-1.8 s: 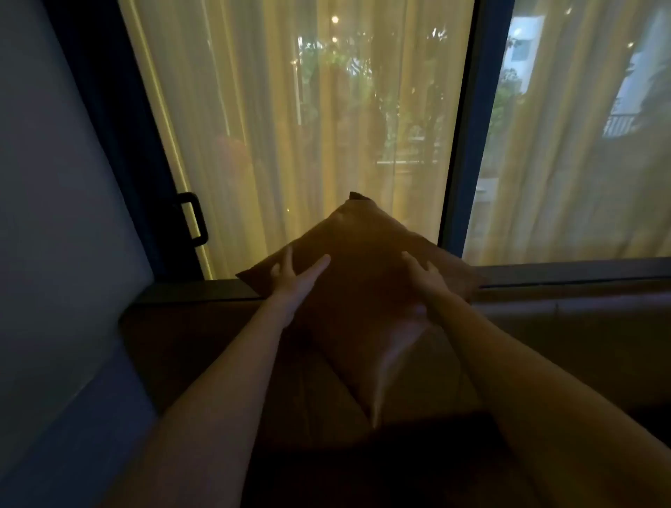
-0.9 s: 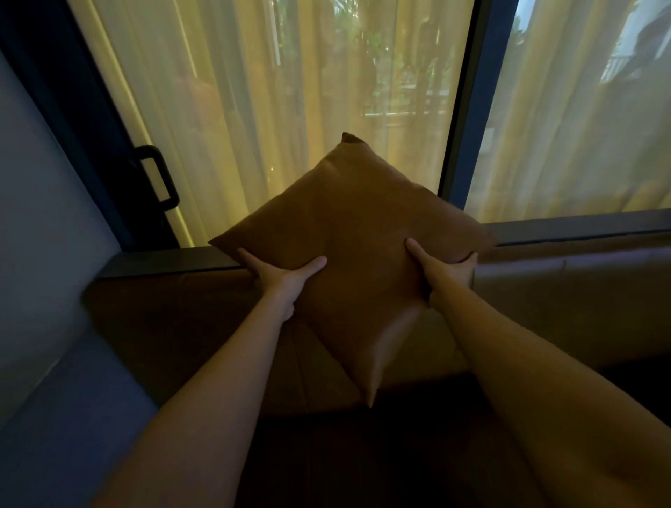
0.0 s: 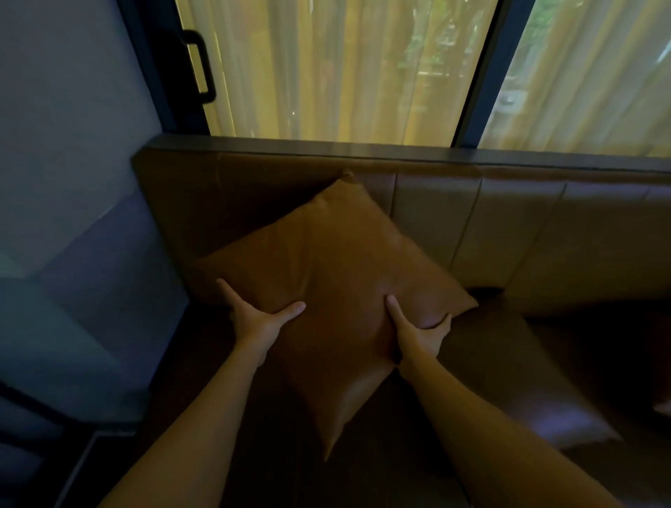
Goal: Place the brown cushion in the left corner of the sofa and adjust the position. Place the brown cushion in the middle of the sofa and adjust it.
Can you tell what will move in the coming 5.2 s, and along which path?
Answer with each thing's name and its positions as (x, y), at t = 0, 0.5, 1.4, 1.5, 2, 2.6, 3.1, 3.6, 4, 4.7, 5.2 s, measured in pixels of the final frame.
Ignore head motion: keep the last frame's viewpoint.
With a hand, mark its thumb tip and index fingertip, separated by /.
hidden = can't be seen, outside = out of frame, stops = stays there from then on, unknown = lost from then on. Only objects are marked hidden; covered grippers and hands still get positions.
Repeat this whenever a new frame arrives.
reddish-brown leather cushion: (338, 293) (308, 380) (316, 373) stops
dark brown leather cushion: (508, 377) (508, 377) (508, 377) (508, 377) (508, 377) (489, 382) (505, 395) (503, 399) (511, 398) (501, 381) (501, 381)
left hand: (303, 305)/(223, 280) (280, 384)/(221, 359) (298, 362)/(249, 342) (314, 349)/(270, 331) (476, 356)/(426, 346) (491, 396)/(428, 381) (507, 405)/(441, 386) (504, 407)/(438, 389) (515, 407)/(450, 380) (545, 366)/(478, 344) (670, 357)/(613, 342)
right hand: (387, 296)/(452, 315) (343, 382)/(394, 396) (357, 356)/(372, 373) (372, 343)/(395, 359) (527, 368)/(552, 376) (559, 376)/(567, 377) (566, 384)/(572, 383) (565, 392)/(570, 387) (572, 404)/(584, 401) (603, 358)/(613, 355) outside

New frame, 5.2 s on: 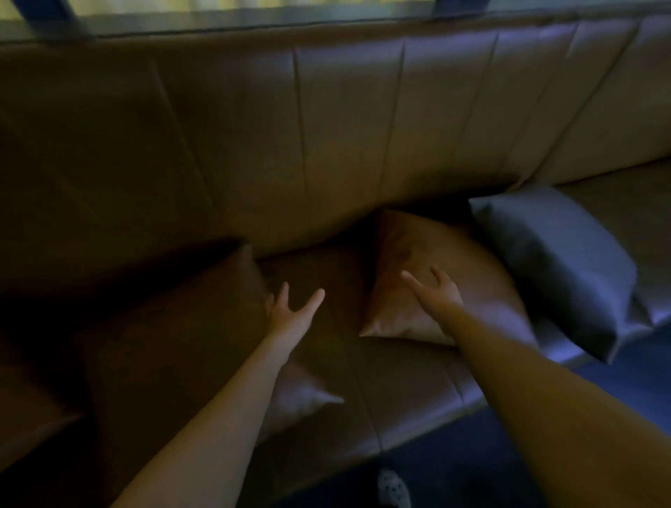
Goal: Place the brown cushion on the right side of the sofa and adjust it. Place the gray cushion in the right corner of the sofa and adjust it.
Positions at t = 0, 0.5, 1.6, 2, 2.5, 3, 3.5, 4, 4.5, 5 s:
tan leather cushion: (446, 283) (446, 283) (396, 302) (394, 306) (396, 306) (386, 293) stops
gray cushion: (561, 262) (561, 262) (561, 262) (561, 262) (561, 262) (561, 262) (561, 262) (548, 259) (574, 242) (564, 250)
left hand: (320, 287)/(286, 279) (430, 287)/(380, 274) (365, 310)/(314, 300) (363, 313)/(311, 302) (371, 301)/(313, 286) (469, 262)/(417, 237) (544, 241)/(475, 256) (535, 258)/(487, 267) (562, 229)/(513, 234) (542, 227)/(491, 238)
right hand: (400, 269)/(429, 262) (509, 286)/(527, 303) (439, 311)/(470, 315) (437, 316)/(467, 312) (444, 297)/(479, 291) (511, 240)/(539, 246) (571, 218)/(592, 220) (589, 212)/(583, 228) (621, 206)/(623, 221) (600, 205)/(605, 219)

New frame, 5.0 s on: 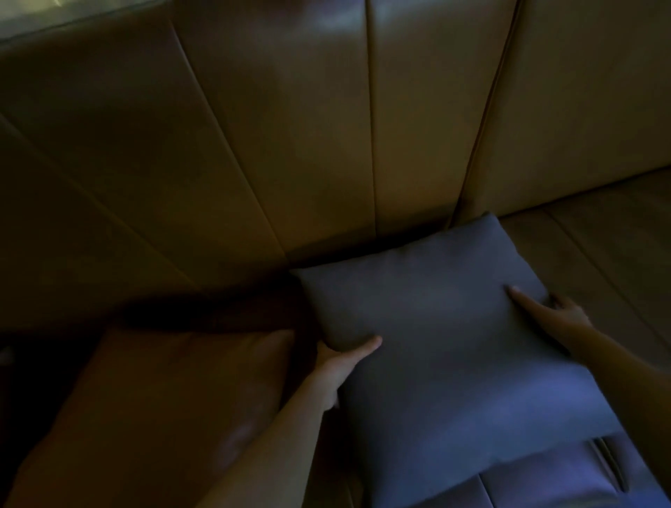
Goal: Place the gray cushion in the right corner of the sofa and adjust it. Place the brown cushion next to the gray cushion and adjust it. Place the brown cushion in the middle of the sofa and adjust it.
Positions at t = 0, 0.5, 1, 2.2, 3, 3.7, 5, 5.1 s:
tan leather cushion: (163, 419) (163, 419) (163, 419) (163, 419) (154, 439) (159, 336) stops
gray cushion: (446, 361) (435, 303) (400, 259) (455, 236) stops
left hand: (384, 336)/(342, 332) (381, 332)/(331, 300) (354, 301)/(306, 264) (133, 384)/(110, 348) (84, 422)/(54, 378) (111, 366)/(36, 334) outside outside
right hand: (508, 288)/(544, 296) (566, 247)/(564, 266) (480, 254)/(515, 239) (244, 370)/(302, 349) (178, 403)/(264, 370) (190, 323)/(259, 271) outside/(53, 358) outside/(14, 378)

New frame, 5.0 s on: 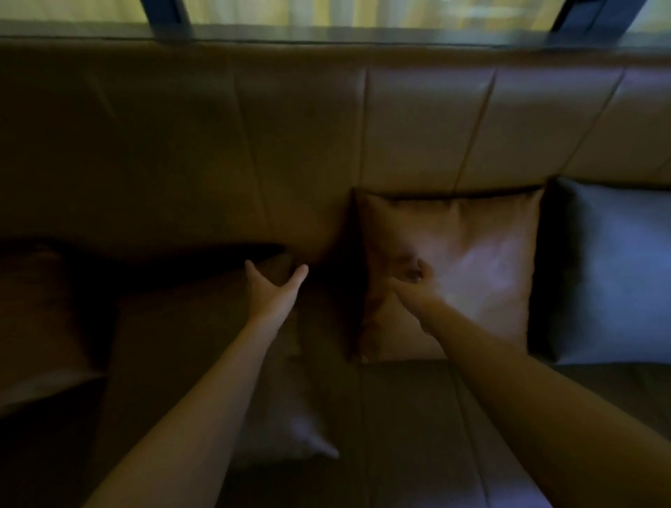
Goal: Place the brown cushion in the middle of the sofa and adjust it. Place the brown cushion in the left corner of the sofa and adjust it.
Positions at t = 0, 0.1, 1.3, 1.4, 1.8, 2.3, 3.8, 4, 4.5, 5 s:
reddish-brown leather cushion: (40, 330) (40, 330) (40, 330) (40, 330) (40, 330) (40, 330) (40, 330) (40, 330) (40, 330) (27, 351)
dark brown leather cushion: (199, 372) (199, 372) (207, 311) (212, 295) (227, 276) (233, 275) (264, 277) stops
left hand: (303, 263)/(247, 260) (256, 283)/(202, 277) (186, 311)/(123, 293) (190, 302)/(128, 278) (206, 286)/(149, 259) (206, 286)/(150, 258) (148, 273)/(124, 263) (75, 282)/(61, 272) outside outside
right hand: (387, 280)/(414, 261) (343, 288)/(378, 268) (263, 298)/(318, 293) (261, 288)/(320, 280) (264, 283)/(322, 267) (268, 284)/(321, 266) (269, 264)/(311, 242) (194, 269)/(232, 247) (16, 323)/(78, 300) outside/(80, 310)

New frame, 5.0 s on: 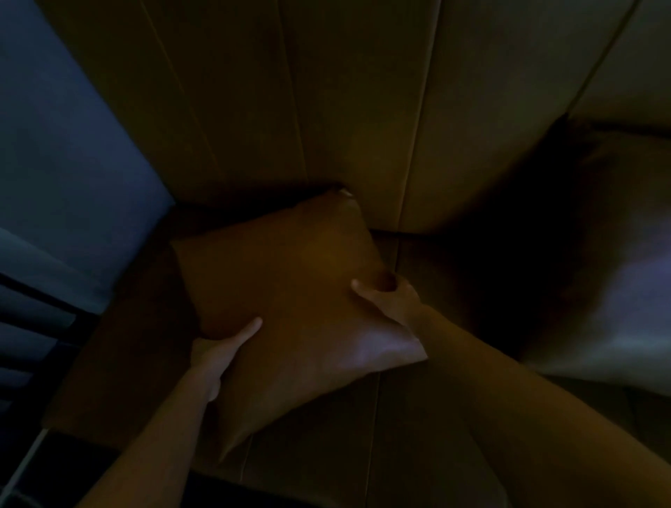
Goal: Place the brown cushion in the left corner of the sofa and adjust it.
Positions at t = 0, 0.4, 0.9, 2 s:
reddish-brown leather cushion: (294, 304) (323, 305) (384, 232) (387, 233)
left hand: (260, 322)/(213, 332) (284, 329)/(222, 306) (349, 266)/(294, 231) (361, 258)/(308, 227)
right hand: (347, 279)/(390, 273) (375, 311)/(423, 296) (449, 275)/(484, 254) (464, 247)/(514, 221)

